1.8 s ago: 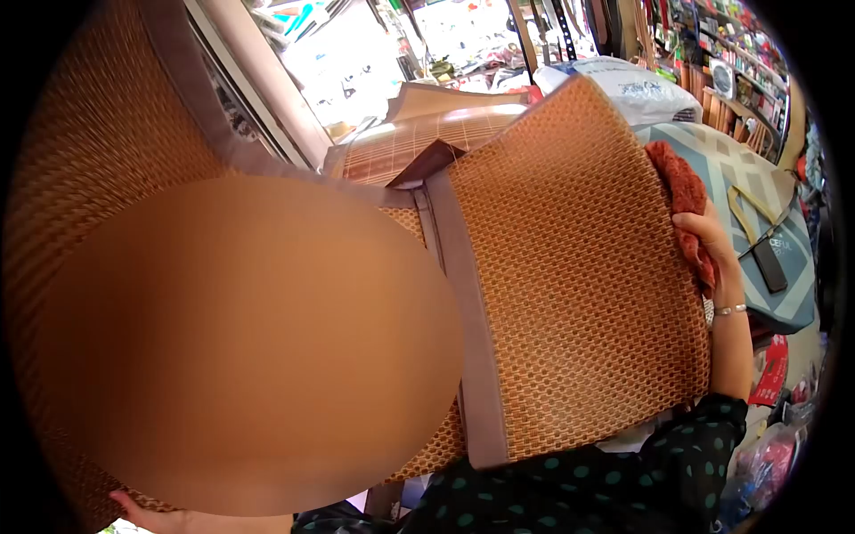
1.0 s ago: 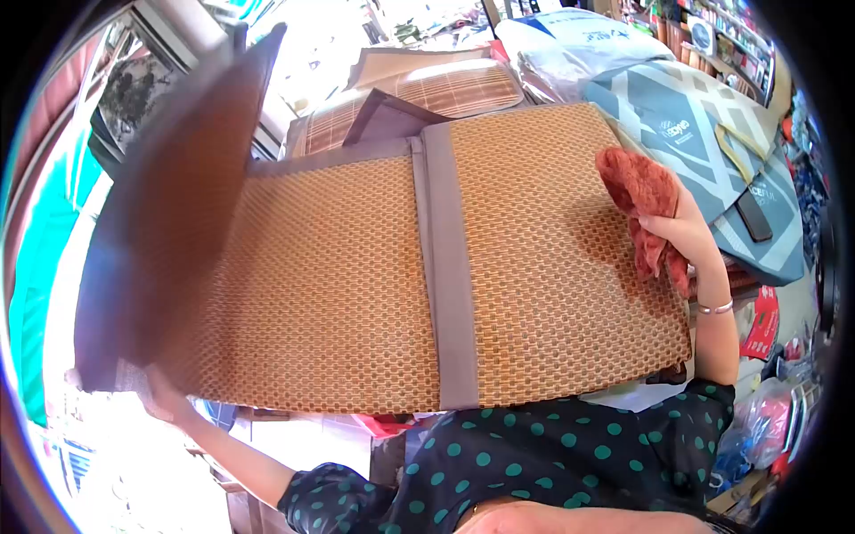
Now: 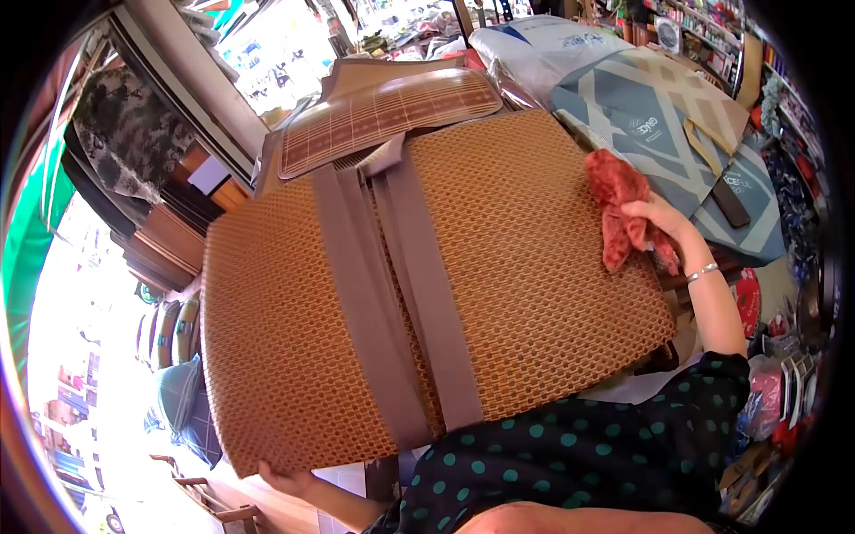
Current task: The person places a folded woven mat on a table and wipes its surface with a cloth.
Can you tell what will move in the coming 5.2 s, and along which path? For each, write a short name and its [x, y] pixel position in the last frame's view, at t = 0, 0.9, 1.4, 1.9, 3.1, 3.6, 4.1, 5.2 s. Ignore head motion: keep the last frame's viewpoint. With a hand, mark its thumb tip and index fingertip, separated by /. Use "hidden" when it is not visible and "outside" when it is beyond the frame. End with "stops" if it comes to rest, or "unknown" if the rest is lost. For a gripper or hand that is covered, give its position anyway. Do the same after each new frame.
brown woven mat with fabric trim: [394, 280] [407, 205] [434, 244] [433, 224] stops
red cloth: [624, 207] [659, 116] [545, 209] [544, 134] [529, 181] [529, 181] [522, 184] [525, 139]
black smartphone: [729, 203] [729, 203] [729, 203] [729, 203] hidden [735, 180] [726, 174] [726, 174]
left hand: [257, 458]/[252, 437] [207, 363]/[199, 356] [275, 378]/[253, 364] [403, 233]/[406, 197] unknown
right hand: [624, 202]/[614, 188] [656, 129]/[650, 119] [563, 233]/[534, 194] [523, 147]/[526, 121] [690, 167]/[693, 170] [737, 203]/[742, 191] [515, 179]/[510, 140] [498, 136]/[499, 119]

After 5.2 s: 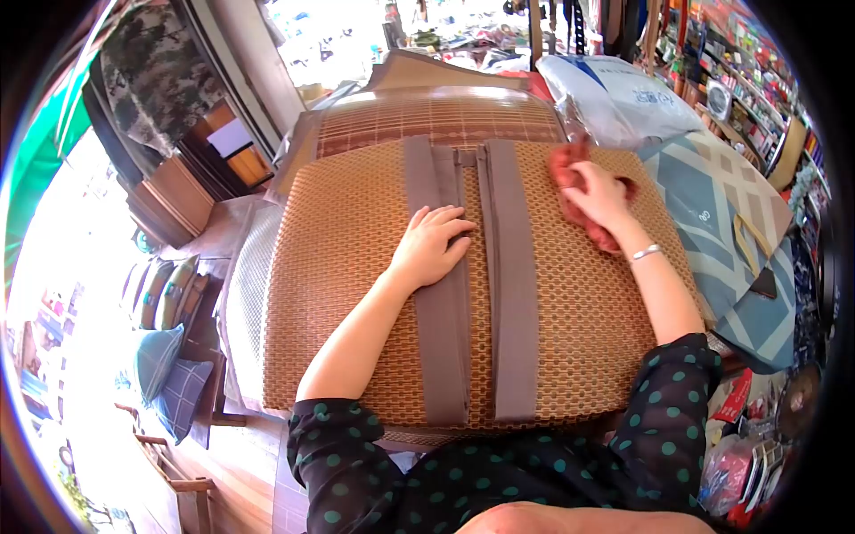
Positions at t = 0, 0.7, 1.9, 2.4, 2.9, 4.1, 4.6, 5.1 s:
red cloth: [588, 196] [584, 213] [423, 312] [419, 342] [425, 220] [422, 193] [407, 275] [397, 309]
left hand: [465, 242]/[468, 224] [440, 244]/[435, 209] [384, 241]/[385, 215] [354, 224]/[355, 205] [334, 216]/[336, 203] [316, 214]/[320, 202] [328, 216]/[334, 207] [331, 220]/[336, 210]
right hand: [566, 190]/[570, 171] [574, 209]/[572, 183] [450, 333]/[414, 330] [448, 370]/[411, 374] [426, 240]/[400, 225] [409, 209]/[396, 194] [433, 300]/[406, 291] [426, 340]/[400, 332]

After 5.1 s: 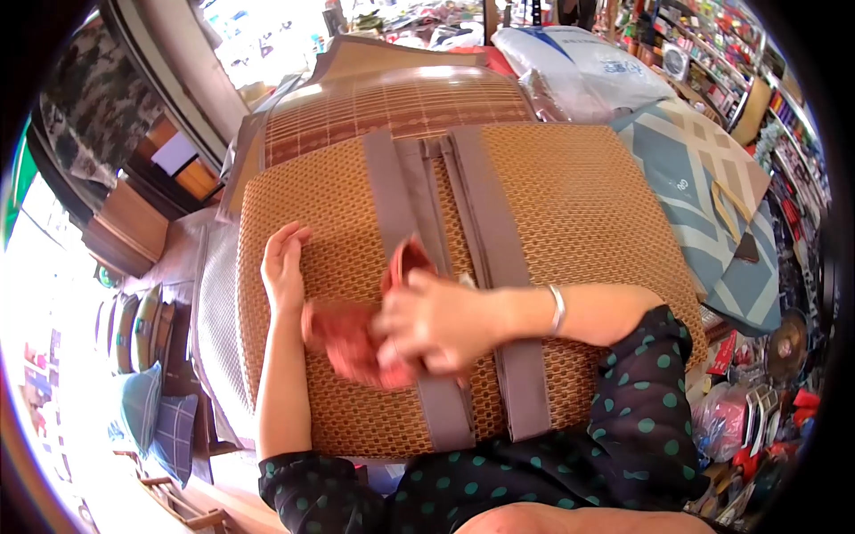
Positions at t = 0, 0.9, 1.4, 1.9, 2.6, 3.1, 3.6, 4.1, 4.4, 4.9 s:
red cloth: [381, 327] [369, 305] [387, 272] [398, 322] [346, 399] [358, 403] [368, 375] [407, 311] [310, 211] [298, 189]
left hand: [292, 238]/[295, 226] [282, 238]/[289, 223] [426, 313]/[418, 251] [402, 381]/[427, 330] [365, 456]/[369, 407] [379, 459]/[383, 414] [379, 433]/[396, 386] [406, 376]/[437, 321] [349, 232]/[335, 196] [331, 197]/[316, 170]
right hand: [421, 363]/[393, 360] [398, 326]/[366, 325] [453, 220]/[435, 194] [518, 214]/[514, 187] unknown

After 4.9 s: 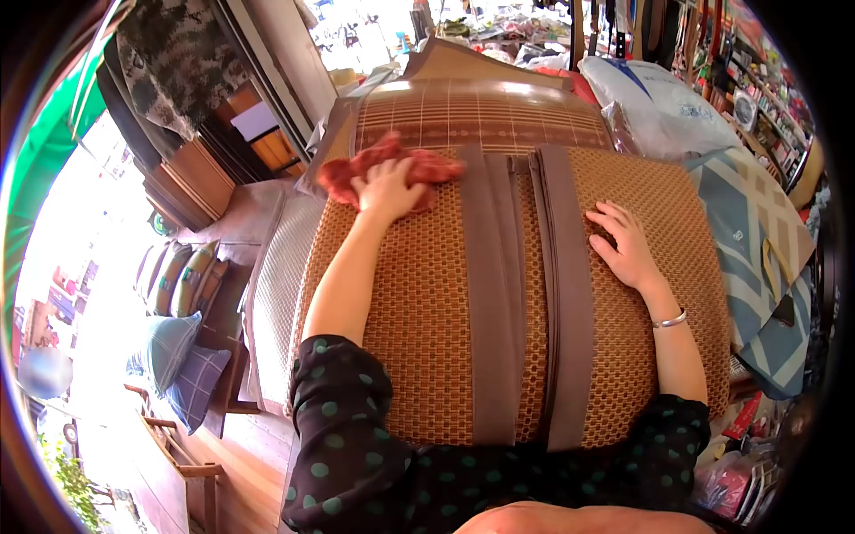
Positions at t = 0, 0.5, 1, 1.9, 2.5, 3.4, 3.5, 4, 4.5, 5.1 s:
red cloth: [387, 176] [467, 187] [447, 259] [344, 253] [351, 264] [512, 280] [512, 280] [586, 303] [576, 303] [564, 290]
left hand: [418, 190]/[407, 162] [488, 215]/[490, 180] [451, 311]/[473, 257] [362, 285]/[364, 239] [364, 300]/[367, 251] [512, 353]/[545, 298] [508, 335]/[542, 294] [558, 338]/[600, 333] [549, 367]/[593, 356] [541, 373]/[589, 351]
right hand: [592, 239]/[591, 216] [592, 240]/[591, 216] [592, 239]/[592, 217] [593, 240]/[592, 217] [624, 224]/[625, 204] [648, 219]/[656, 205] stops

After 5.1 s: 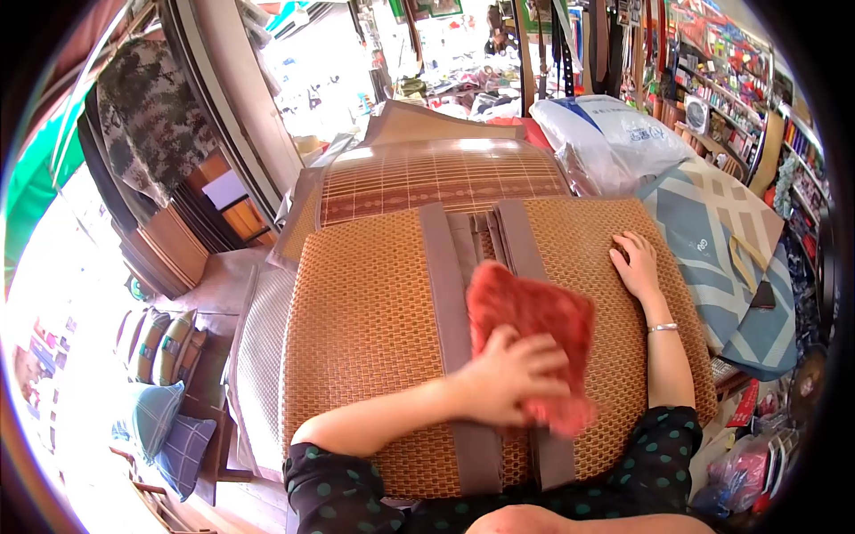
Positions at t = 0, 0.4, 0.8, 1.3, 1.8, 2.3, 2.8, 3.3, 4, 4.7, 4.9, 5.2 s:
red cloth: [532, 338] [468, 257] [542, 362] [505, 311] [487, 272] [496, 281] [475, 347] [481, 361] [480, 390] [423, 362] [333, 318] [463, 423]
left hand: [521, 417]/[564, 390] [492, 299]/[497, 267] [532, 419]/[577, 399] [507, 362]/[531, 335] [485, 306]/[492, 275] [477, 309]/[489, 282] [450, 374]/[462, 347] [460, 388]/[469, 365] [444, 413]/[458, 386] [405, 393]/[405, 365] [332, 346]/[324, 321] [432, 457]/[446, 432]

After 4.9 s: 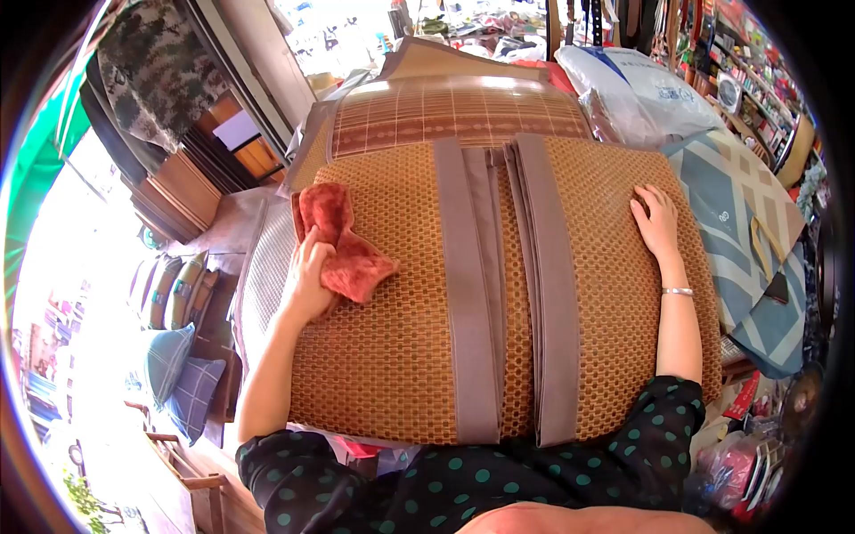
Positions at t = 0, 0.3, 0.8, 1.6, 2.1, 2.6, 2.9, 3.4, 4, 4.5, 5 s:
red cloth: [339, 247] [465, 363] [394, 339] [432, 359] [481, 326] [429, 208] [489, 246] [504, 239] [575, 274] [576, 266] [638, 237]
left hand: [337, 276]/[330, 250] [431, 397]/[446, 371] [382, 379]/[381, 349] [403, 391]/[411, 365] [449, 363]/[466, 334] [421, 243]/[422, 211] [467, 270]/[475, 242] [494, 258]/[499, 236] [551, 317]/[573, 280] [546, 310]/[558, 282] [547, 305]/[557, 280]

